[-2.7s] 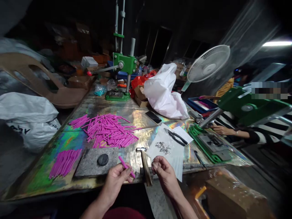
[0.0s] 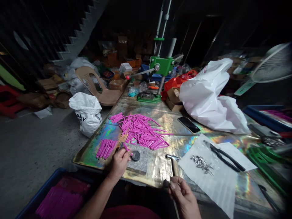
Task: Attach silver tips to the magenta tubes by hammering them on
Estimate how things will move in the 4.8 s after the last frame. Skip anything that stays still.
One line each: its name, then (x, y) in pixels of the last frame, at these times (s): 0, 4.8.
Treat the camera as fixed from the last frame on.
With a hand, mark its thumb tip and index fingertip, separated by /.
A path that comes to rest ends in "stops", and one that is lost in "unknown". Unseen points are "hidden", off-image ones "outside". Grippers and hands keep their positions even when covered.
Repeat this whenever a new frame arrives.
left hand: (130, 151)/(131, 153) (156, 191)/(155, 195)

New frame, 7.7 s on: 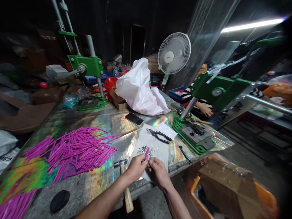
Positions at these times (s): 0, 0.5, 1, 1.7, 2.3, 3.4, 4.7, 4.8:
magenta tube: (146, 155) (144, 156) (138, 165) (107, 182) (89, 197) (88, 201) (37, 208) (39, 207)
small silver tip: hidden (151, 157) (145, 167) (121, 193) (101, 213) (99, 216) (45, 213) (47, 212)
left hand: (146, 161)/(146, 166) (145, 163)/(143, 167) (141, 173)/(140, 178) (113, 184)/(116, 181) (94, 198)/(99, 195) (95, 202)/(99, 202) (43, 208)/(48, 207) (44, 208)/(49, 206)
right hand: (148, 159)/(150, 165) (151, 161)/(149, 160) (146, 167)/(146, 172) (122, 189)/(124, 183) (100, 212)/(107, 202) (100, 211)/(108, 198) (103, 213)/(106, 210) (104, 211)/(107, 208)

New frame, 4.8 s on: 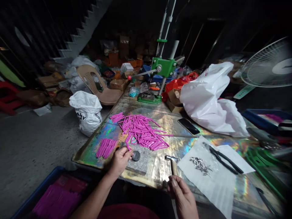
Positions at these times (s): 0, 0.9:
magenta tube: (129, 148) (135, 150)
left hand: (131, 151)/(133, 151) (134, 153)/(136, 157)
right hand: (172, 179)/(169, 179) (177, 178)/(177, 178)

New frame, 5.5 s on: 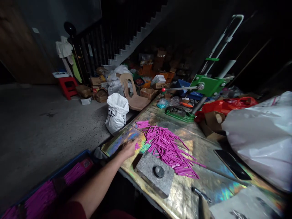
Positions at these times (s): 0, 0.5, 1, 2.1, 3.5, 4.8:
bundle of tipped magenta tubes: hidden hidden (136, 142) (133, 146) stops

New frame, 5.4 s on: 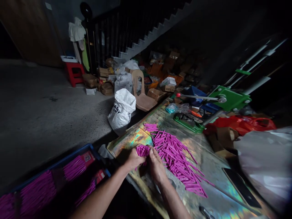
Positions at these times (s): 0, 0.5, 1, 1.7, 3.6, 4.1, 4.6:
bundle of tipped magenta tubes: (143, 151) (147, 152) (148, 151) (147, 149) (168, 155) (173, 159) (170, 163)
left hand: (149, 158)/(147, 152) (154, 159)/(151, 154) (154, 156)/(152, 151) (153, 154)/(152, 152) (175, 160)/(173, 152) (177, 167)/(177, 157) (174, 170)/(175, 162)
right hand: (150, 150)/(147, 142) (160, 152)/(151, 144) (160, 149)/(151, 143) (159, 149)/(149, 147) unknown

